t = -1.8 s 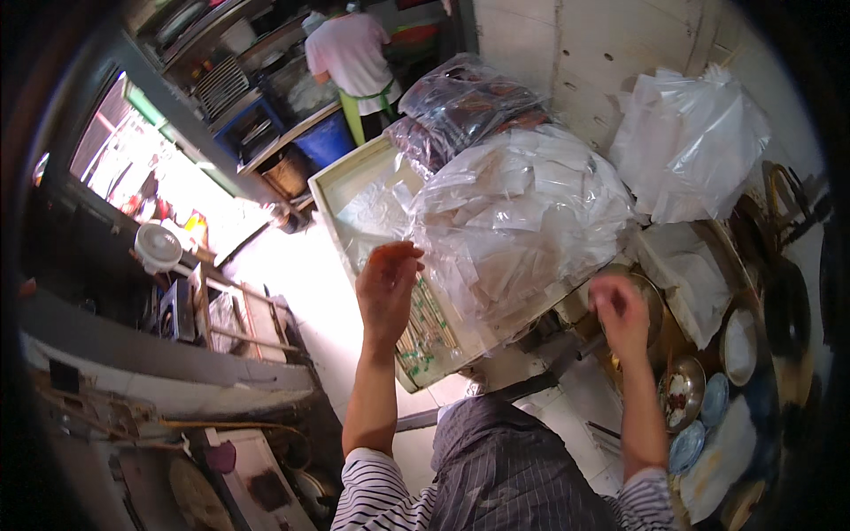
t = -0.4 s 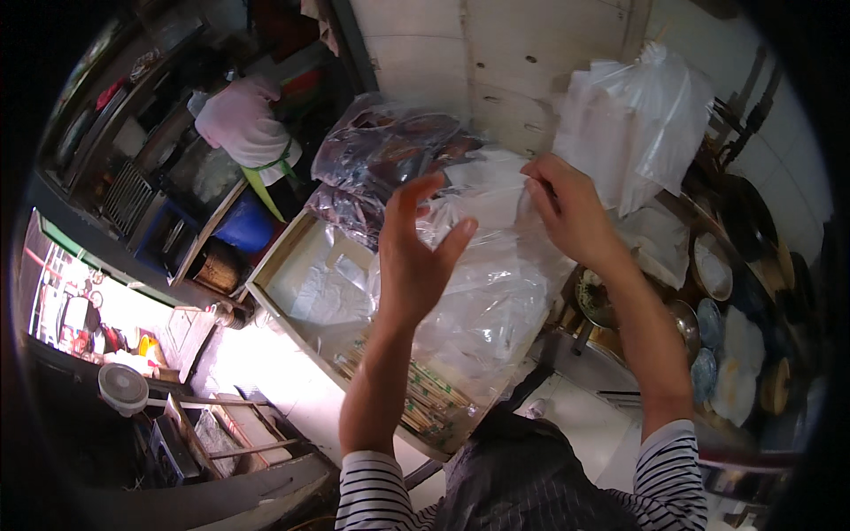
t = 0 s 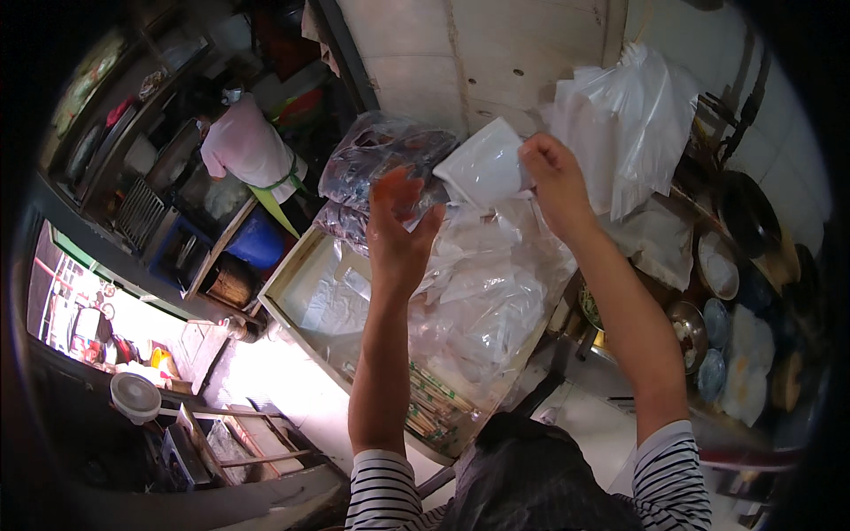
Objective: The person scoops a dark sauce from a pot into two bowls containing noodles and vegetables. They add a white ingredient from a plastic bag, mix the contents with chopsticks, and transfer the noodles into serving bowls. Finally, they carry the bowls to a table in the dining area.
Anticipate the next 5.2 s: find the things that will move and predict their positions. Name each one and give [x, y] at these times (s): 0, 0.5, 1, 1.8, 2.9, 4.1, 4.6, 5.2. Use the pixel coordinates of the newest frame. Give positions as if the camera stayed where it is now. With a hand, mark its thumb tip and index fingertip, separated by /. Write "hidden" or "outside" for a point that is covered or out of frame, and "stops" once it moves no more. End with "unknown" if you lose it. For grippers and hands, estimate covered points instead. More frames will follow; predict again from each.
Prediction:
small white plastic bag: [483, 165] [575, 200] [749, 300] [755, 297] [629, 308] [640, 284] [650, 280] [631, 287]
left hand: [441, 210]/[406, 173] [506, 184]/[493, 169] [668, 241]/[665, 213] [706, 272]/[713, 251] [602, 280]/[598, 268] [593, 270]/[591, 257] [610, 281]/[613, 264] [616, 302]/[620, 282]
right hand: [522, 153]/[522, 162] [601, 195]/[597, 199] [697, 296]/[690, 280] [708, 281]/[706, 281] [618, 300]/[614, 302] [634, 287]/[632, 282] [646, 281]/[645, 277] [626, 290]/[628, 285]

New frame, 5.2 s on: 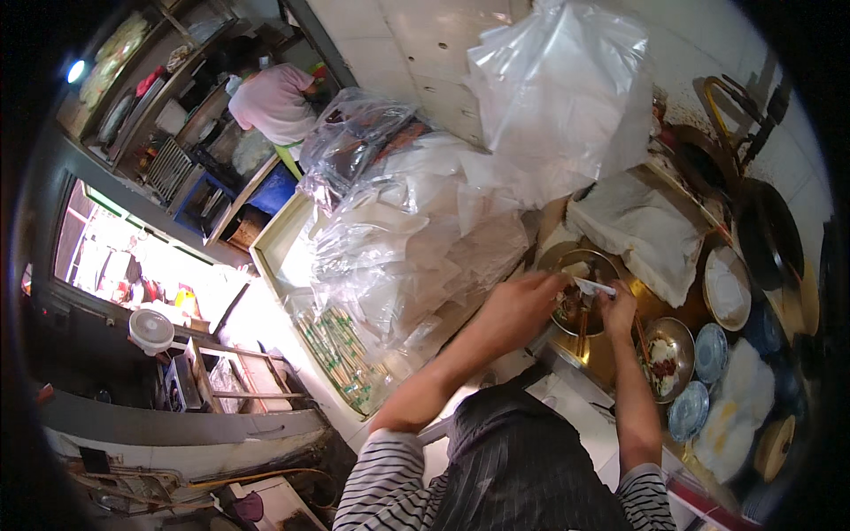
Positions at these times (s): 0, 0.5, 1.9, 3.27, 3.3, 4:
small white plastic bag: [594, 287] [579, 279] [735, 296] stops
small white plastic bag: hidden hidden [630, 333] [714, 388] [711, 390] [651, 371]
left hand: [552, 299]/[560, 277] [365, 198]/[349, 158] [605, 321]/[603, 299] [720, 372]/[736, 355] [718, 372]/[733, 355] [669, 341]/[668, 328]
right hand: [603, 289]/[607, 284] [589, 291]/[591, 285] [713, 317]/[706, 301] [718, 383]/[718, 380] [717, 382]/[716, 380] [661, 370]/[664, 366]

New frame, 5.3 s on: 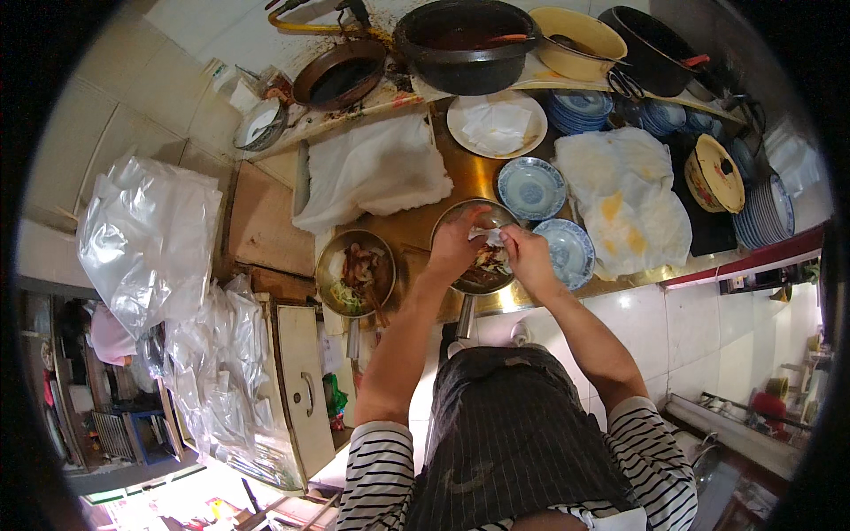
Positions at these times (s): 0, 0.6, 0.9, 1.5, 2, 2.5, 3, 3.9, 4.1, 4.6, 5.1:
small white plastic bag: [487, 236] [491, 236] [500, 242] [494, 238] [508, 225] [534, 112] hidden hidden hidden hidden hidden
left hand: [480, 233]/[483, 208] [458, 235]/[460, 216] [453, 241]/[450, 231] [434, 272]/[428, 265] [404, 359]/[400, 354] [398, 385]/[388, 382] outside outside outside outside outside
right hand: [507, 239]/[505, 238] [499, 242]/[505, 230] [503, 244]/[514, 238] [500, 238]/[508, 232] [502, 232]/[509, 228] [537, 113]/[531, 115] [376, 363]/[370, 354] outside outside outside outside

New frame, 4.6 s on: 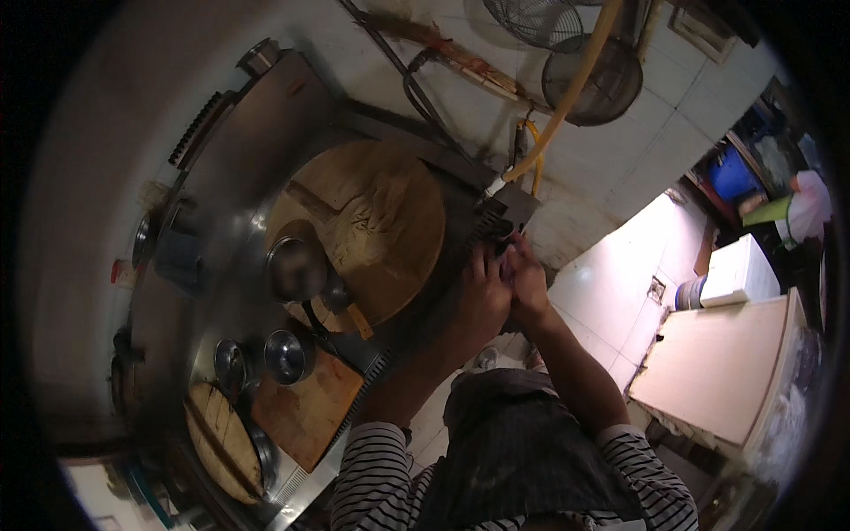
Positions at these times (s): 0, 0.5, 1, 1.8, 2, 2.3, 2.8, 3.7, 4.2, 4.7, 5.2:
purple cloth: [503, 252] [463, 229] hidden hidden hidden hidden hidden hidden hidden hidden hidden
pair of wooden chopsticks: hidden hidden hidden hidden outside [691, 528] [688, 514] outside outside outside outside
left hand: [499, 279]/[508, 246] [453, 258]/[452, 239] [473, 297]/[473, 286] [699, 530]/[711, 518] [697, 529]/[699, 525] [703, 522]/[708, 516] [703, 511]/[707, 501] outside outside outside outside
right hand: [511, 248]/[504, 232] [488, 253]/[484, 227] [609, 456]/[609, 454] outside outside outside outside outside outside stops

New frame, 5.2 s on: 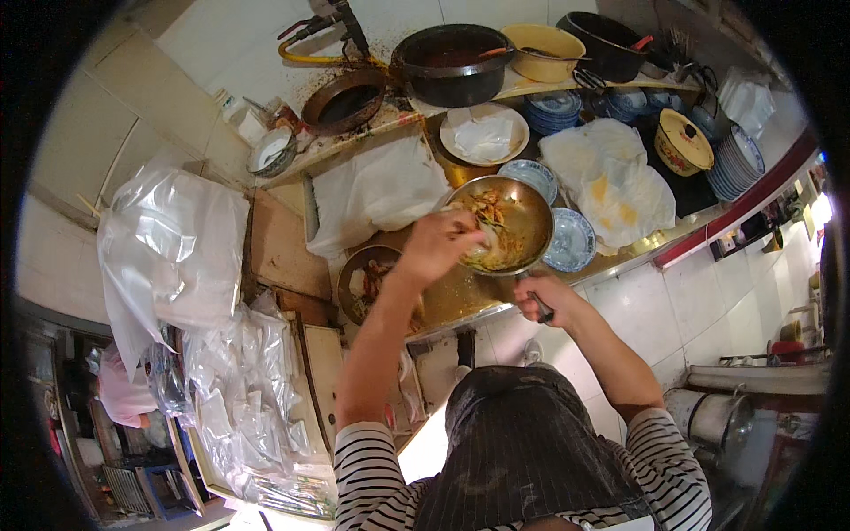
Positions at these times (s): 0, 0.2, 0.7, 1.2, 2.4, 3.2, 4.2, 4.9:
steel mixing pan with handle: [498, 226] [493, 229] [493, 227] [483, 233] [473, 235] [488, 221] [477, 244] [476, 233]
pair of wooden chopsticks: [475, 234] [469, 224] [483, 238] [483, 222] [476, 215] [472, 233] [432, 185] [422, 240]
left hand: [478, 228]/[472, 230] [476, 224]/[471, 222] [494, 230]/[485, 225] [496, 219]/[482, 229] [483, 208]/[477, 210] [480, 223]/[470, 218] [439, 156]/[432, 167] [395, 215]/[394, 221]
right hand: [517, 288]/[524, 292] [514, 291]/[521, 295] [508, 288]/[515, 293] [499, 294]/[506, 299] [496, 289]/[504, 294] [505, 283]/[512, 288] [500, 303]/[505, 301] [497, 297]/[500, 294]

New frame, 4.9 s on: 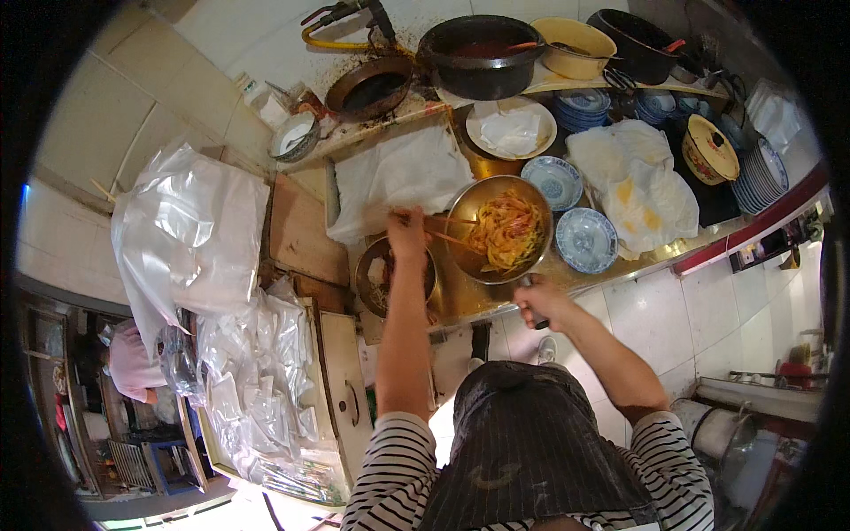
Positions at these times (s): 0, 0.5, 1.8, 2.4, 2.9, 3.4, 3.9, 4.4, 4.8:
pair of wooden chopsticks: [442, 234] [431, 238] [477, 218] [472, 172] [481, 200] [476, 212] [463, 207] [467, 203] [442, 225]
left hand: [416, 207]/[414, 212] [399, 210]/[403, 218] [480, 204]/[471, 211] [490, 163]/[481, 173] [493, 173]/[483, 182] [465, 185]/[460, 193] [440, 195]/[436, 199] [450, 191]/[450, 191] [417, 216]/[412, 221]
right hand: [516, 295]/[518, 292] [516, 292]/[518, 288] [517, 293]/[528, 300] [514, 297]/[520, 301] [521, 299]/[528, 304] [519, 303]/[526, 308] [520, 290]/[522, 287] [521, 285]/[524, 282] [526, 288]/[531, 287]

